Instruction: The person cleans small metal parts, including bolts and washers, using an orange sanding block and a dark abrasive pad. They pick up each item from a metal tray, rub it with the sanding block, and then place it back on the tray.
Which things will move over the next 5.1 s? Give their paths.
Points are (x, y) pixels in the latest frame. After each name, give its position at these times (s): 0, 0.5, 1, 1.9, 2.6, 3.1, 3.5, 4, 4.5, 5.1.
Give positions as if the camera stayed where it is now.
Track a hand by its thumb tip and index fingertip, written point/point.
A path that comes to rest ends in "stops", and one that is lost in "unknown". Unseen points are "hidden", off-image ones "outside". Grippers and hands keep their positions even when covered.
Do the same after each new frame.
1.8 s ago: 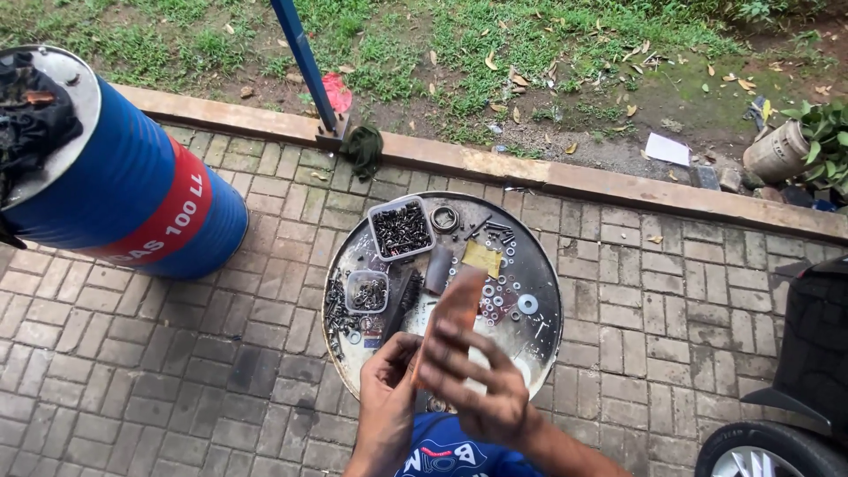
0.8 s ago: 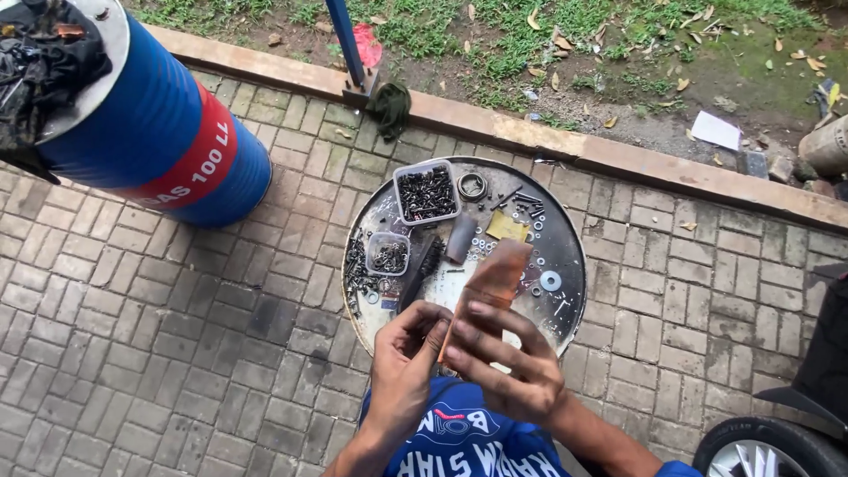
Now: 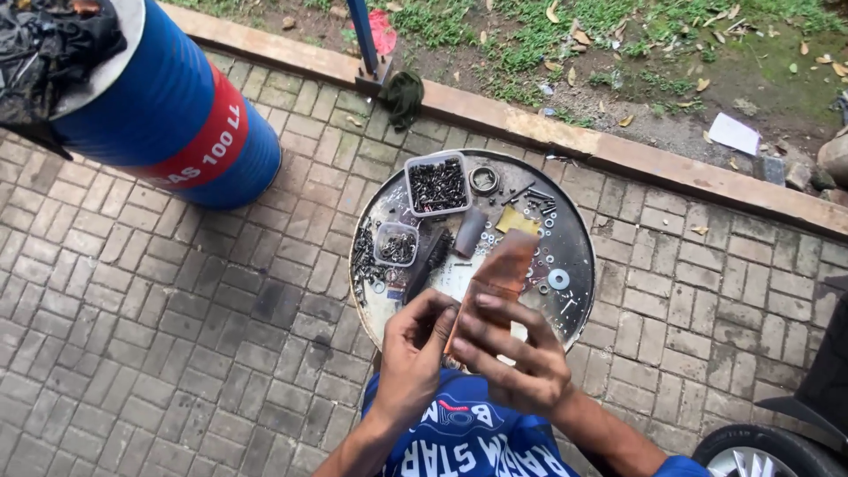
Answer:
orange sandpaper: (496, 281) (444, 299) (517, 287) (541, 268) (540, 268) (524, 255) (479, 332) stops
dark gray abrasive pad: hidden (490, 269) (490, 269) (490, 269) (490, 269) (490, 269) (489, 269) (494, 256) (484, 308) (497, 312)
small dark metal part: (449, 318) (357, 271) hidden hidden hidden hidden hidden hidden hidden hidden
metal bolt with round head: hidden hidden hidden hidden (433, 217) (435, 291) (432, 295) (443, 308) (469, 318) (472, 328)
left hand: (456, 309)/(461, 325) (364, 274)/(359, 268) (374, 237)/(370, 227) (417, 198)/(422, 199) (425, 217)/(425, 211) (431, 291)/(432, 284) (432, 294)/(434, 289) (442, 308)/(444, 302) (468, 310)/(469, 312) (470, 322)/(470, 329)
right hand: (478, 348)/(462, 331) (494, 300)/(485, 293) (498, 342)/(493, 326) (503, 351)/(495, 332) (510, 349)/(496, 330) (490, 312)/(488, 301) (485, 290)/(484, 278) (496, 260)/(493, 254) (485, 323)/(490, 309) (495, 362)/(487, 340)

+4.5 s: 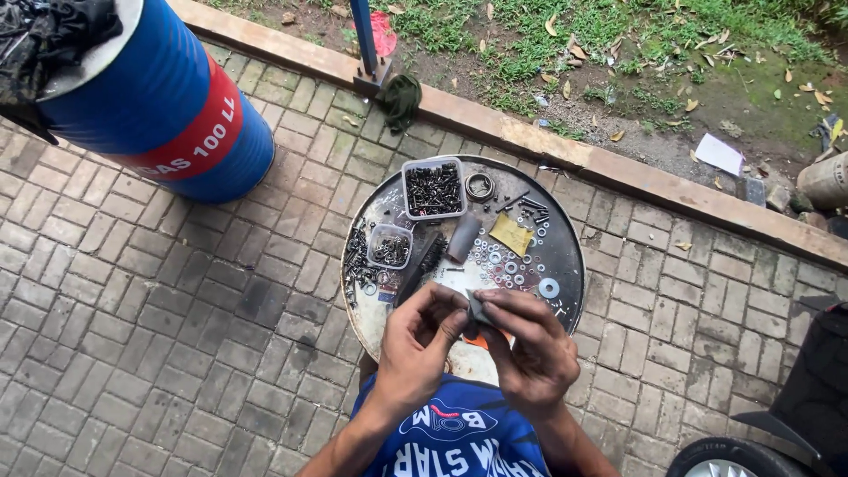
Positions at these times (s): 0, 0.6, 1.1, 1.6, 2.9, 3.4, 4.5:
dark gray abrasive pad: (482, 309) (495, 313) (489, 326) (495, 321) (497, 326) (515, 294) (480, 317)
metal bolt with round head: (466, 318) (470, 328) (471, 345) (472, 348) (474, 353) (475, 338) (466, 331)
left hand: (466, 310)/(466, 313) (469, 322)/(467, 329) (472, 336)/(472, 343) (476, 340)/(474, 348) (484, 345)/(482, 352) (474, 331)/(471, 327) (468, 322)/(468, 322)
right hand: (482, 323)/(489, 309) (492, 363)/(484, 341) (480, 372)/(479, 349) (484, 377)/(480, 352) (496, 375)/(490, 356) (531, 302)/(537, 293) (490, 341)/(476, 329)

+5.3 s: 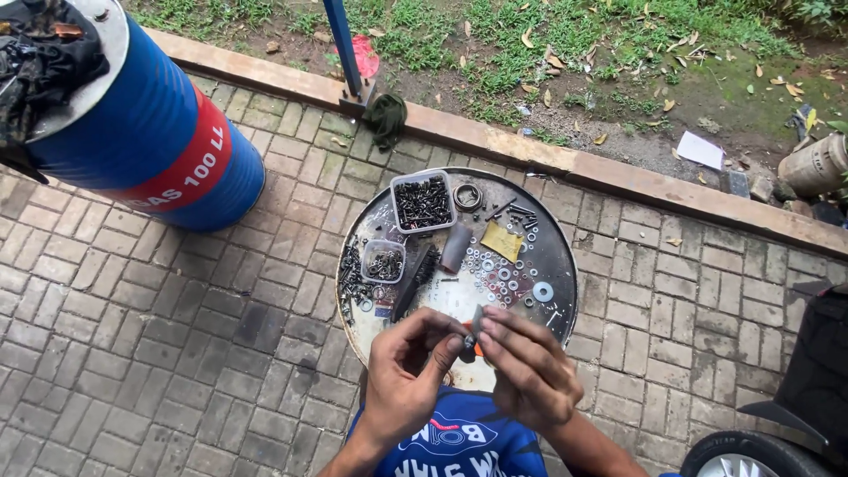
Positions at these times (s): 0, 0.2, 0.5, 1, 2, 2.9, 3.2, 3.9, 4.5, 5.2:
dark gray abrasive pad: (478, 322) (480, 327) (467, 341) (465, 343) (507, 311) (562, 276) (572, 279) (524, 306) (502, 339) (508, 345)
metal bolt with round head: (468, 343) (470, 343) (463, 336) (461, 336) (505, 302) hidden hidden (510, 318) (502, 323) (506, 327)
left hand: (464, 338)/(464, 341) (467, 336)/(469, 337) (463, 336)/(463, 336) (462, 331)/(464, 336) (507, 307)/(509, 300) (555, 278)/(553, 274) (563, 282)/(563, 275) (506, 315)/(504, 324) (505, 323)/(500, 337) (508, 330)/(499, 348)
right hand: (490, 346)/(486, 336) (498, 350)/(486, 338) (484, 369)/(468, 356) (483, 375)/(465, 359) (516, 318)/(502, 327) (571, 292)/(566, 286) (575, 295)/(572, 288) (529, 344)/(517, 330) (512, 369)/(496, 352) (519, 384)/(506, 364)

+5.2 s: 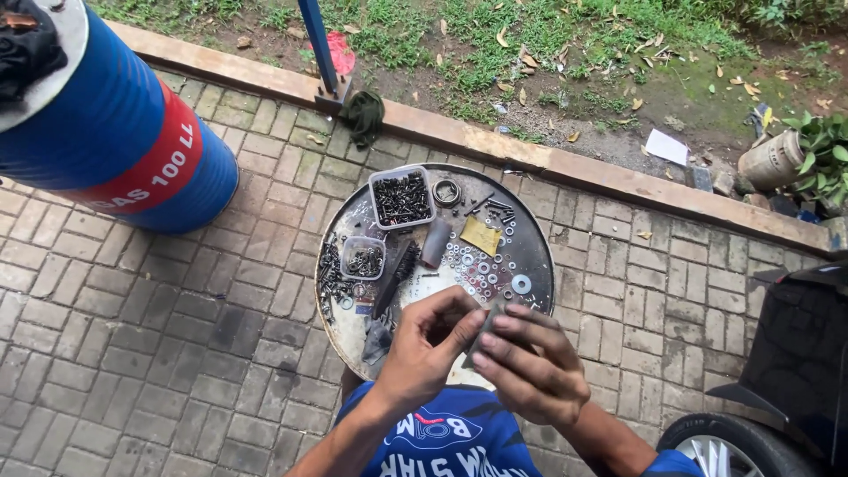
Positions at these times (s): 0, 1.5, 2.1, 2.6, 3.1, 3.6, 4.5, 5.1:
dark gray abrasive pad: (486, 331) (491, 325) (501, 316) (493, 320) (441, 293) (418, 296) (359, 308) (381, 283)
metal bolt with round head: (484, 314) (484, 317) (484, 315) (473, 312) (425, 300) (404, 303) (365, 298) (372, 286)
left hand: (486, 317)/(478, 335) (483, 313)/(483, 334) (481, 318)/(481, 313) (473, 315)/(470, 307) (420, 305)/(429, 294) (399, 306)/(420, 309) (361, 291)/(361, 305) (373, 271)/(363, 290)
right hand: (498, 369)/(484, 350) (502, 332)/(495, 322) (510, 331)/(497, 323) (494, 343)/(481, 335) (438, 334)/(417, 317) (385, 365)/(383, 319) (330, 367)/(342, 317) (360, 339)/(355, 304)

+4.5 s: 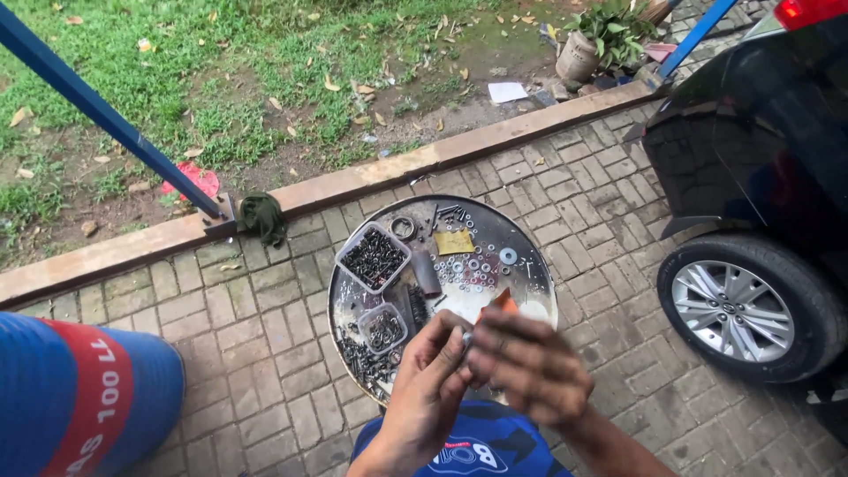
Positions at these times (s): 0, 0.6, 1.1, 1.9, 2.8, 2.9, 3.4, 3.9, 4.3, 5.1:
dark gray abrasive pad: (481, 344) (477, 316) (462, 307) (451, 305) (437, 288) (435, 280) (432, 276) (437, 273) (438, 285) (438, 283)
metal bolt with round head: (466, 338) (461, 326) (445, 318) (435, 312) (424, 300) (422, 296) (421, 292) (426, 294) stops
left hand: (461, 335)/(467, 346) (455, 314)/(454, 335) (445, 312)/(451, 323) (435, 309)/(445, 304) (422, 306)/(422, 302) (422, 304)/(419, 302) (421, 292)/(421, 290) (424, 293)/(425, 291) (424, 292)/(425, 289) (427, 290)/(432, 295)
right hand: (503, 401)/(471, 362) (502, 365)/(470, 346) (481, 357)/(450, 341) (459, 340)/(442, 325) (457, 315)/(437, 298) (451, 310)/(430, 292) (458, 317)/(423, 304) (458, 310)/(431, 303) (452, 322)/(431, 309) (462, 312)/(435, 302)

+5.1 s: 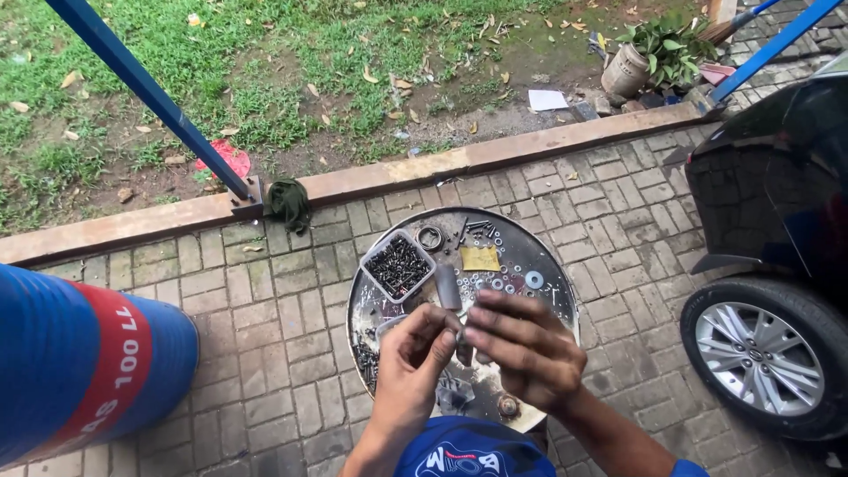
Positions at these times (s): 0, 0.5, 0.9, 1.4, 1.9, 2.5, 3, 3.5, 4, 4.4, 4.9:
dark gray abrasive pad: (470, 331) (470, 332) (474, 337) (469, 336) (464, 335) (476, 362) (478, 343) (481, 338) (481, 363) (478, 342) (475, 342)
metal bolt with round head: (458, 335) (457, 330) (458, 339) (456, 362) (451, 331) (460, 357) (466, 360) (470, 360) (467, 357) (468, 358) (462, 349)
left hand: (457, 334)/(460, 337) (457, 336)/(462, 340) (457, 340)/(463, 349) (452, 348)/(462, 362) (448, 337)/(457, 334) (460, 352)/(460, 357) (466, 354)/(468, 358) (468, 358)/(469, 364) (462, 356)/(468, 360) (461, 356)/(467, 359) (459, 349)/(466, 362)
right hand: (493, 367)/(465, 350) (495, 370)/(464, 352) (482, 386)/(462, 371) (503, 364)/(490, 342) (475, 364)/(453, 351) (486, 389)/(470, 372) (496, 374)/(475, 363) (504, 374)/(481, 361) (495, 392)/(476, 373) (499, 372)/(476, 358) (499, 391)/(469, 367)

